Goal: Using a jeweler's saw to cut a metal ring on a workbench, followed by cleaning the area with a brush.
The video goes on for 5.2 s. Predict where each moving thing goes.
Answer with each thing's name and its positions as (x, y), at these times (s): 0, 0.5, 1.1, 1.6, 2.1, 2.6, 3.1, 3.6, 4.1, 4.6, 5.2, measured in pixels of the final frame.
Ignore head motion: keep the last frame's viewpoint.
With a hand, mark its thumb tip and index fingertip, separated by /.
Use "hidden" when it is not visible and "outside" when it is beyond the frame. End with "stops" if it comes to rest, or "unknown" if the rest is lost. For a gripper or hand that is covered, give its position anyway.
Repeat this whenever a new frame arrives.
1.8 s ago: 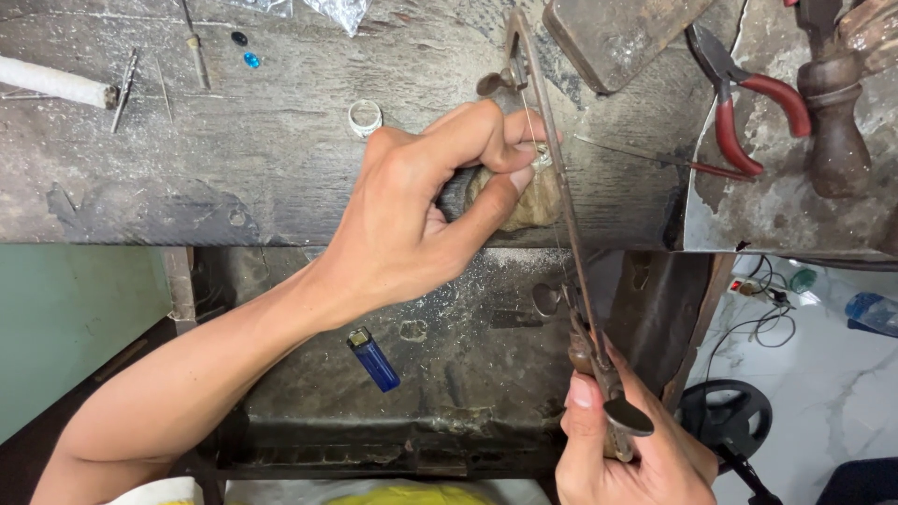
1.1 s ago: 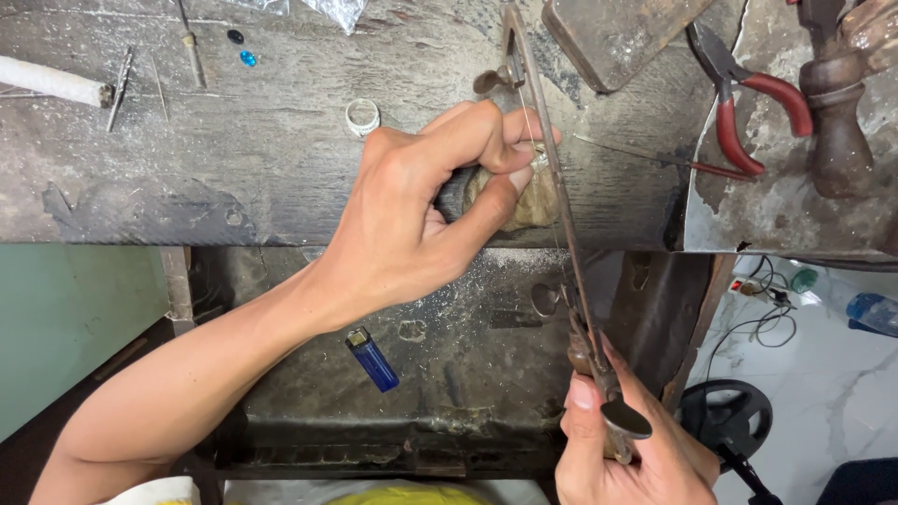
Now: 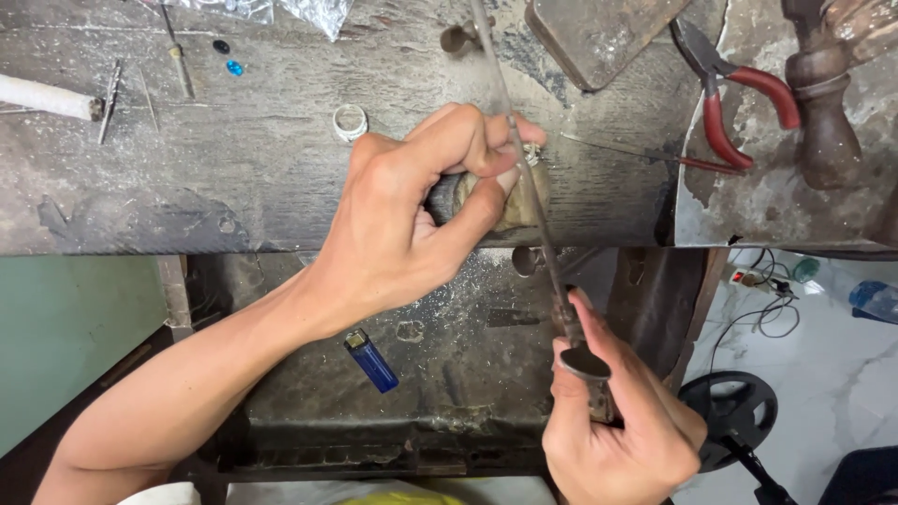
jeweler's saw: (539, 213) (561, 248) (568, 254) (571, 252) (567, 253) (554, 249) (555, 217) (573, 260) (574, 262) (577, 255) (569, 250)
right hand: (565, 333)/(577, 316) (593, 360)/(593, 334) (597, 366)/(598, 344) (590, 364)/(597, 336) (586, 366)/(594, 333) (581, 356)/(592, 337) (577, 336)/(591, 310) (596, 364)/(597, 334) (604, 370)/(606, 341) (597, 362)/(599, 334) (587, 363)/(596, 333)

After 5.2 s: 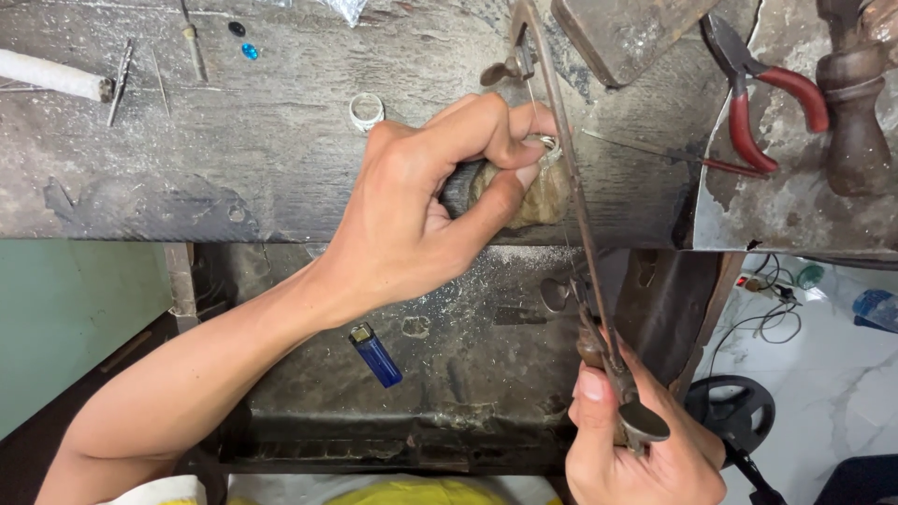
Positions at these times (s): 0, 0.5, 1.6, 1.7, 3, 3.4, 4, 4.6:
jeweler's saw: (586, 252) (577, 249) (588, 252) (583, 230) (767, 258) (670, 354) (620, 369) (637, 287)
silver ring: (547, 147) (543, 149) (549, 147) (548, 147) (541, 146) (539, 149) (538, 141) (523, 159)
left hand: (513, 168)/(498, 187) (508, 173)/(486, 195) (513, 172)/(495, 192) (513, 173)/(497, 191) (533, 169)/(508, 163) (534, 171)/(499, 168) (532, 166)/(515, 133) (512, 189)/(487, 129)
right hand: (603, 368)/(611, 338) (594, 364)/(607, 339) (597, 368)/(610, 329) (597, 358)/(606, 327) (657, 367)/(668, 346) (703, 444)/(760, 363) (692, 446)/(695, 405) (644, 354)/(663, 335)

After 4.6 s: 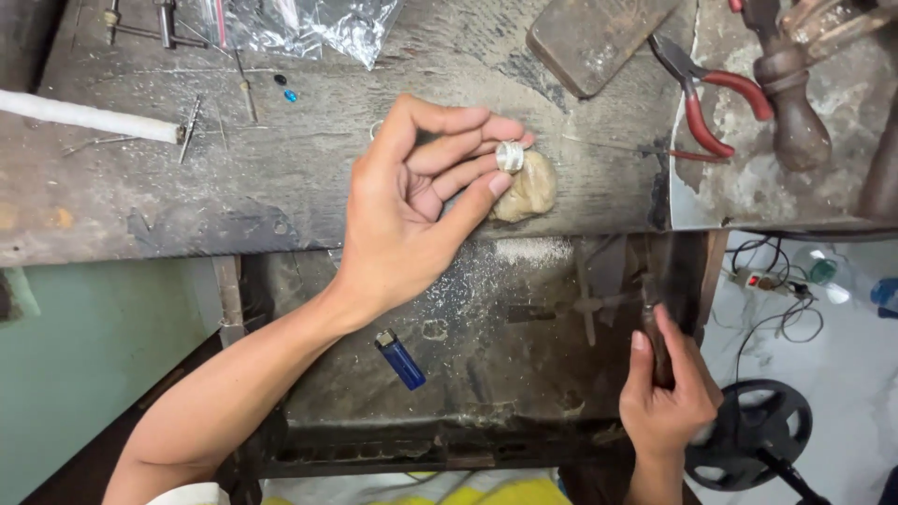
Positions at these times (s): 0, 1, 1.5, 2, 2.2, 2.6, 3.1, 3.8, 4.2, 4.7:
jeweler's saw: (631, 274) (631, 286) stops
silver ring: (509, 156) (419, 295) (404, 286) (409, 305) (417, 314) (430, 301) hidden hidden hidden hidden
yellow-handled brush: hidden hidden hidden (711, 148) (562, 353) (502, 317) (484, 309) (480, 350) (511, 390) (419, 347)
left hand: (503, 181)/(479, 135) (420, 317)/(418, 279) (414, 308)/(399, 267) (418, 311)/(407, 291) (417, 317)/(420, 297) (428, 318)/(433, 296) (411, 339)/(421, 337) (336, 392)/(357, 374) (310, 339)/(348, 314) (301, 271)/(333, 237)
right hand: (644, 333)/(659, 314) (618, 236)/(629, 190) unknown

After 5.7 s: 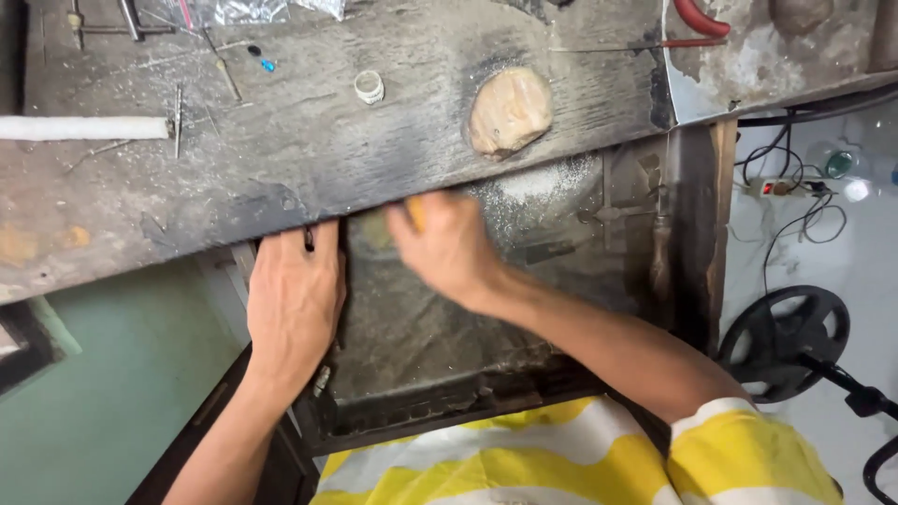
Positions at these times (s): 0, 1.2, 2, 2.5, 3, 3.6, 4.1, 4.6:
silver ring: hidden hidden hidden hidden (339, 238) (385, 252) (424, 264) hidden
yellow-handled brush: (400, 219) (473, 300) (447, 258) (444, 329) (471, 192) (522, 200) (555, 241) (528, 265)
left hand: (316, 241)/(322, 199) (310, 261)/(350, 212) (332, 238)/(347, 232) (325, 242)/(353, 231) (352, 248)/(345, 223) (361, 259)/(371, 236) (431, 272)/(436, 272) (474, 252)/(488, 260)
right hand: (405, 214)/(419, 237) (503, 313)/(493, 317) (453, 312)/(439, 322) (462, 320)/(463, 326) (447, 207)/(470, 214) (519, 233)/(537, 236) (577, 245)/(582, 243) (525, 270)/(551, 260)

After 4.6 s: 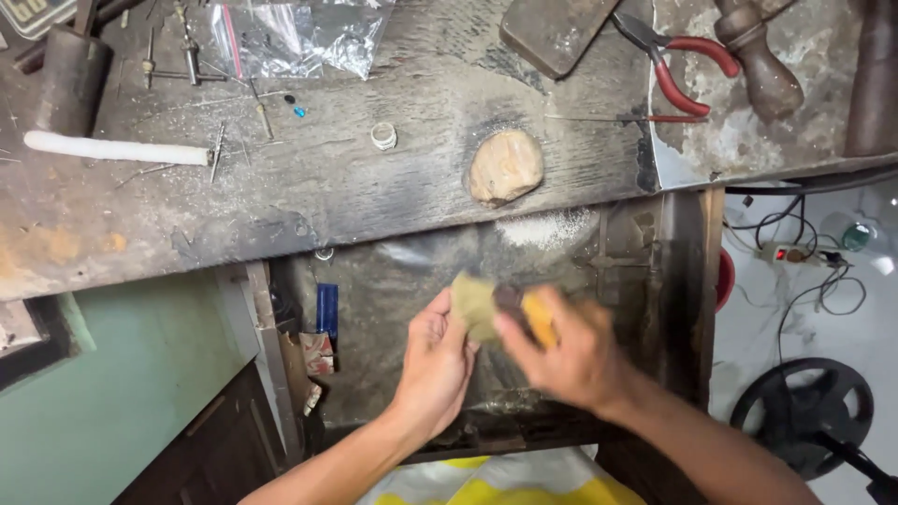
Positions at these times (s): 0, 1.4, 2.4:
silver ring: hidden (411, 249) (367, 238)
yellow-handled brush: (508, 310) (480, 328) (431, 319)
left hand: (466, 293)/(479, 301) (410, 260)/(410, 233) (375, 257)/(338, 243)
right hand: (510, 315)/(535, 308) (478, 348)/(491, 317) (371, 126)/(357, 121)

